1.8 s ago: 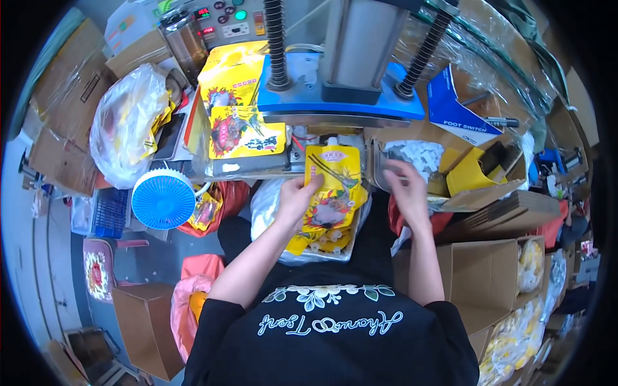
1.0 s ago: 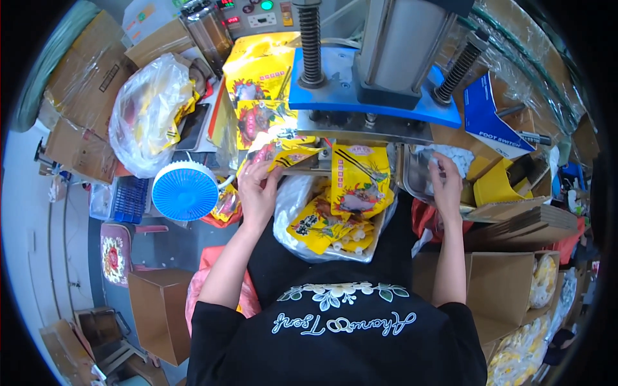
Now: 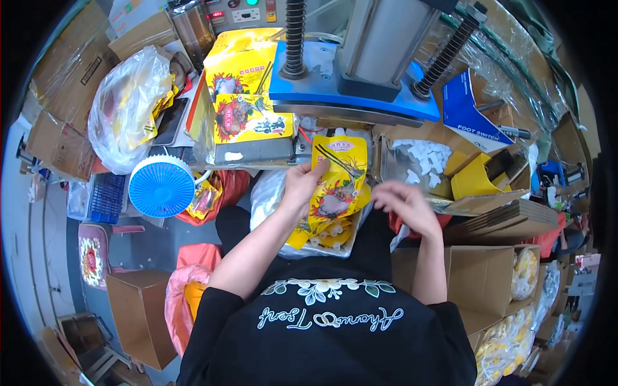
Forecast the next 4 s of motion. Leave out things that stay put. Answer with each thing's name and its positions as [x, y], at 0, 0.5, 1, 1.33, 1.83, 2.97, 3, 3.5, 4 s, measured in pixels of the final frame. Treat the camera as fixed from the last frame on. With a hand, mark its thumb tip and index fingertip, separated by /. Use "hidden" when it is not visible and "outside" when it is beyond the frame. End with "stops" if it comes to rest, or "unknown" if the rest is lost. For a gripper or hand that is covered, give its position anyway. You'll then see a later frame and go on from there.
clear plastic bag of yellow pouches: [311, 223] [311, 223] [311, 223] [311, 223] [304, 214] [322, 216] [322, 216] [327, 221] [322, 214]
small white plastic spout: [339, 133] [338, 142] [337, 150] hidden hidden hidden hidden hidden hidden
left hand: [327, 160]/[333, 168] [296, 163]/[302, 162] [268, 135]/[253, 120] [243, 190]/[239, 180] [250, 196]/[255, 199] [228, 204]/[230, 204] [227, 204]/[230, 203] [226, 201]/[237, 198] [188, 195]/[198, 182]
right hand: [377, 195]/[374, 191] [314, 237]/[312, 225] [328, 242]/[325, 236] [347, 217]/[347, 209] [345, 200]/[349, 190] [382, 198]/[379, 192] [379, 203]/[378, 196] [373, 242]/[373, 240] [383, 239]/[382, 240]

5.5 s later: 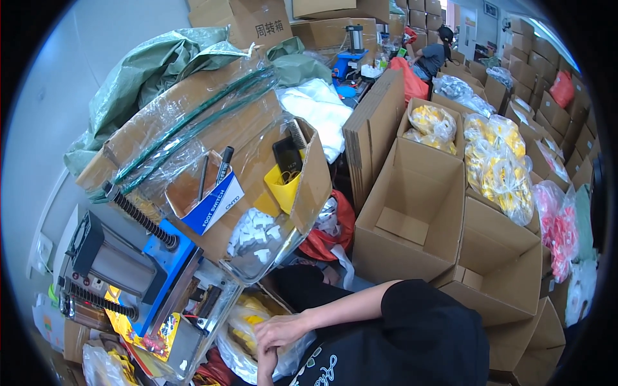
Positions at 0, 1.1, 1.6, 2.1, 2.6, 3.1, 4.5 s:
left hand: [275, 339]/[274, 334] [268, 344]/[270, 342] [250, 340]/[246, 339] [253, 336]/[250, 331] [256, 330]/[256, 331] [262, 339]/[257, 339] [240, 338]/[240, 337]
right hand: [269, 347]/[264, 348] [267, 339]/[256, 343] [258, 332]/[255, 329] [256, 327]/[255, 326] [257, 331]/[253, 329] [260, 332]/[258, 331] [274, 347]/[277, 342]

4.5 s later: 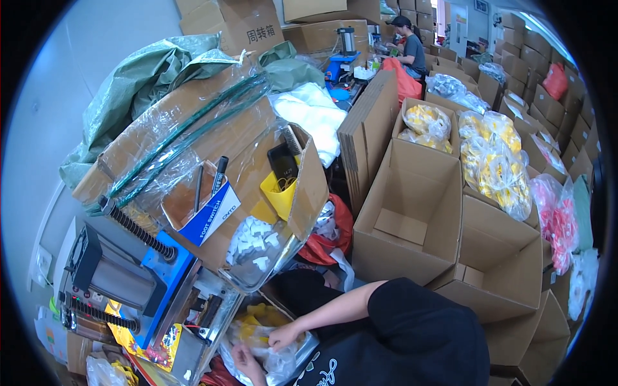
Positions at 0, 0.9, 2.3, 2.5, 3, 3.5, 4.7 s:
clear plastic bag of yellow pouches: [265, 343] [269, 347] [419, 82] [419, 116] [424, 126] stops
left hand: [243, 346]/[242, 345] [217, 345]/[218, 342] [247, 385]/[254, 381] outside/[256, 381] [236, 382]/[240, 376] [223, 366]/[225, 366] [266, 382]/[267, 380]
right hand: [277, 354]/[280, 349] [297, 382]/[302, 380] [468, 30]/[466, 31] [433, 114]/[438, 110] [347, 204]/[343, 202] [296, 342]/[295, 341] [310, 265]/[306, 259]

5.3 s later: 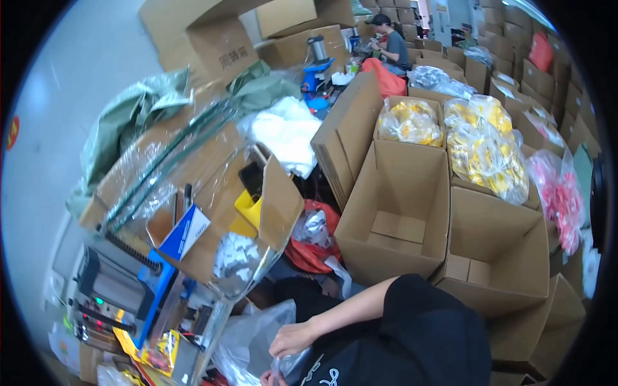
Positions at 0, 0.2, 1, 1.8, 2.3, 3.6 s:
clear plastic liner bag: [253, 345] [261, 338] [259, 353] [261, 348] [271, 344] [257, 355]
left hand: [275, 376]/[274, 375] [265, 377]/[262, 377] [259, 385]/[253, 376] [239, 360]/[226, 356] [215, 338]/[206, 338] [237, 383]/[233, 378]
right hand: [282, 359]/[282, 355] [297, 356]/[294, 351] [313, 353]/[311, 343] [263, 285]/[263, 280] [277, 277]/[278, 269] [264, 346]/[262, 342]

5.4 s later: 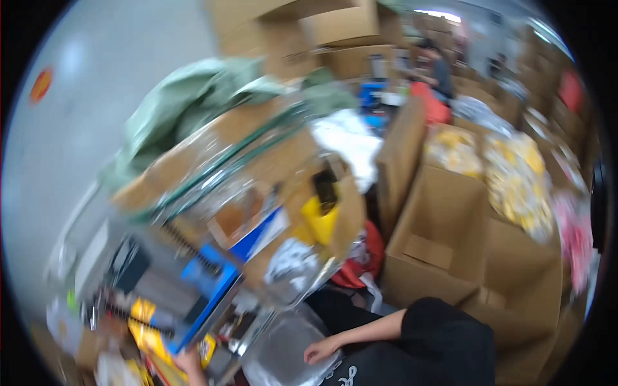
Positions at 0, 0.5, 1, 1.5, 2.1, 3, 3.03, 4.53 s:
yellow printed pouch: [196, 351] [195, 335] [211, 354] [224, 359] [282, 346] [272, 333] [270, 334] hidden
yellow printed pouch: hidden hidden hidden [190, 350] [190, 350] [190, 350] [190, 350] [287, 347]
small white plastic spout: hidden hidden hidden [306, 278] [282, 316] hidden hidden hidden
small white plastic spout: hidden hidden hidden hidden hidden [312, 263] [311, 264] [279, 335]
left hand: [187, 339]/[178, 332] [191, 336]/[177, 331] [230, 373]/[216, 362] [228, 372]/[229, 372] [280, 358]/[278, 359] [254, 332]/[261, 331] [254, 333]/[262, 333] [285, 357]/[287, 356]
right hand: [311, 365]/[308, 363] [315, 359]/[310, 356] [312, 342]/[305, 339] [308, 280]/[303, 275] [285, 321]/[278, 315] [313, 262]/[313, 254] [313, 264]/[312, 258] [283, 341]/[276, 336]

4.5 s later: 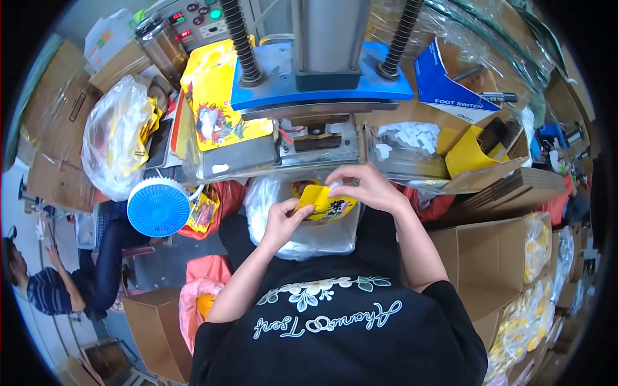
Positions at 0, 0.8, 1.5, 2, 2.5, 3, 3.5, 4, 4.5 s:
yellow printed pouch: [323, 202] [320, 168] [320, 168] hidden hidden hidden hidden hidden hidden
yellow printed pouch: [232, 124] [218, 123] [307, 203] [318, 171] [297, 175] [297, 175] hidden hidden hidden
yellow printed pouch: hidden hidden [229, 124] [229, 124] [226, 124] [245, 149] [311, 182] [327, 173] [313, 163]
small white plastic spout: hidden hidden hidden hidden hidden [420, 143] [346, 175] [323, 124] hidden
left hand: [309, 208]/[309, 208] [257, 146]/[239, 123] [306, 211]/[305, 206] [307, 154]/[310, 156] [240, 110]/[233, 92] [262, 180]/[255, 157] [302, 197]/[301, 192] [311, 160]/[312, 162] [250, 148]/[240, 137]
right hand: [334, 195]/[329, 183] [388, 142]/[388, 137] [334, 189]/[330, 179] [411, 143]/[413, 134] [401, 149]/[406, 135] [418, 148]/[425, 135] [353, 176]/[352, 165] [393, 138]/[395, 127] [379, 147]/[386, 137]

